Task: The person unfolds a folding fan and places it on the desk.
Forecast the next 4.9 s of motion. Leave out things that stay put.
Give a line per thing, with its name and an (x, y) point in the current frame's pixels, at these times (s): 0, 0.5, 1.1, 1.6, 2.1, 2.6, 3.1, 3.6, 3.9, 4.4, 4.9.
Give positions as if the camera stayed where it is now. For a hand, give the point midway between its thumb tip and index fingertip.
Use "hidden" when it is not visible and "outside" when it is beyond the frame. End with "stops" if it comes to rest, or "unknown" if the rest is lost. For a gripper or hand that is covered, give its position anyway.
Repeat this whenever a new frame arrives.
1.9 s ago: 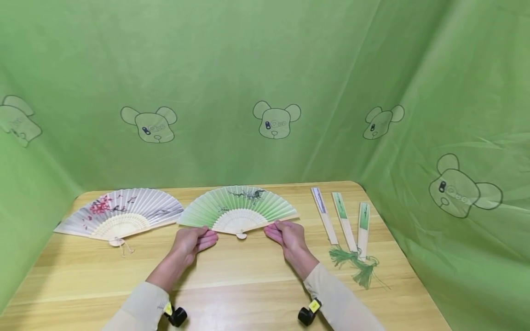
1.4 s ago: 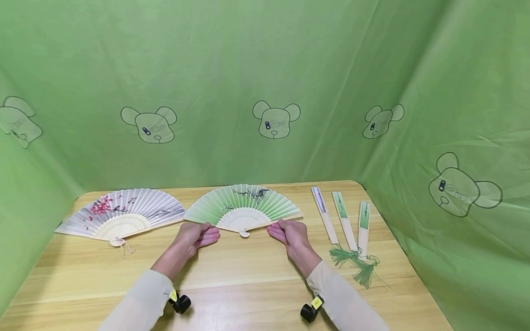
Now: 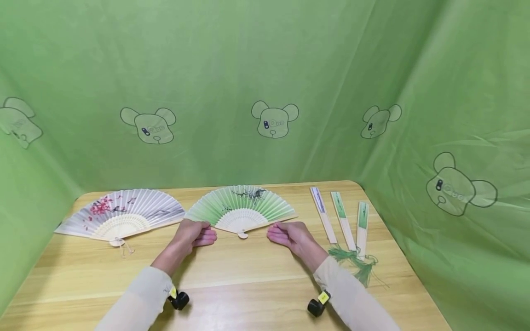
gray folding fan with pink blossoms: (323, 215) (323, 215) (323, 215) (323, 215) (323, 215) (324, 214) (318, 215) (311, 213) (306, 209) (293, 210) (275, 223)
left hand: (224, 224) (231, 220) (260, 207) (288, 203) (304, 201) (312, 201) (317, 205) (315, 199) (313, 196) (301, 197) (283, 208)
right hand: (288, 223) (293, 223) (315, 219) (334, 216) (342, 220) (339, 225) (333, 228) (325, 226) (321, 222) (309, 219) (290, 221)

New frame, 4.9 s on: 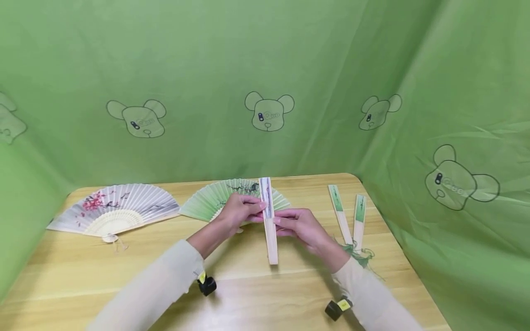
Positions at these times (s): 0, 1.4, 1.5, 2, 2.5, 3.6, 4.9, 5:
gray folding fan with pink blossoms: (269, 220) (240, 228) (240, 228) (239, 228) (238, 230) (239, 231) (236, 224) (235, 224)
left hand: (279, 203) (249, 219) (249, 219) (252, 218) (253, 221) (252, 223) (241, 219) (240, 218)
right hand: (286, 217) (257, 226) (256, 226) (255, 226) (256, 217) (258, 218) stops

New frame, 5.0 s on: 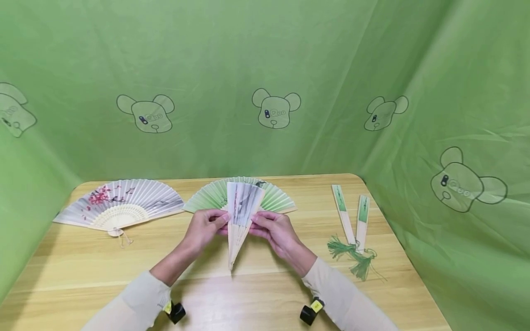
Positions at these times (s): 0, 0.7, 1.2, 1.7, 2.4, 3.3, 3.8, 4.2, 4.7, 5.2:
gray folding fan with pink blossoms: (240, 221) (240, 217) (238, 215) (236, 214) (235, 209) (232, 204) (232, 200) (230, 198) (229, 196) (228, 194)
left hand: (244, 215) (240, 215) (233, 214) (229, 216) (224, 213) (216, 212) (213, 212) (209, 212) (208, 211) (205, 210)
right hand: (265, 215) (270, 213) (271, 215) (273, 214) (277, 211) (282, 212) (286, 212) (286, 211) (289, 213) (289, 214)

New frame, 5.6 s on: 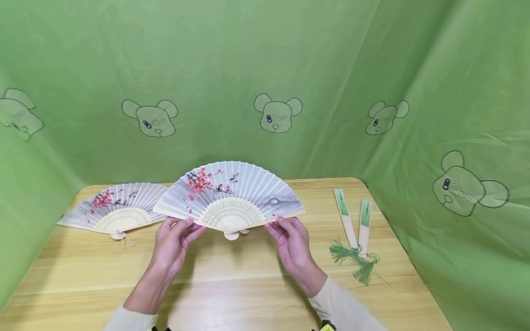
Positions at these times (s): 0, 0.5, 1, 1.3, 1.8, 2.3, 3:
gray folding fan with pink blossoms: (230, 196) (230, 194) (228, 192) (225, 193) (202, 196) (182, 207) (148, 223)
left hand: (206, 213) (205, 213) (203, 211) (196, 213) (173, 220) (150, 233) (111, 256)
right hand: (292, 218) (294, 219) (293, 218) (291, 218) (274, 218) (256, 224) (228, 238)

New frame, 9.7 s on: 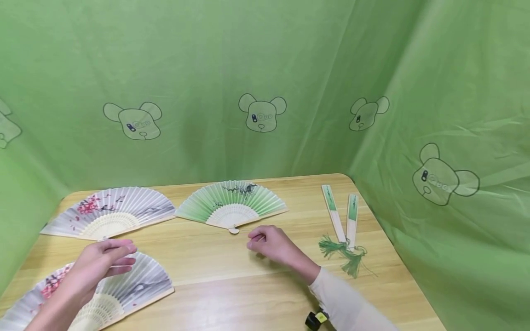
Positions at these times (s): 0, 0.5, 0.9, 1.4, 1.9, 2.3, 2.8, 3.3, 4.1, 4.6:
left hand: (151, 243) (183, 232) (207, 228) (240, 220) (265, 213) (280, 210) (296, 207) (306, 206) (317, 209) (319, 207)
right hand: (261, 239) (278, 232) (289, 229) (314, 223) (331, 220) (342, 218) (349, 224) (349, 222) (345, 230) (339, 235)

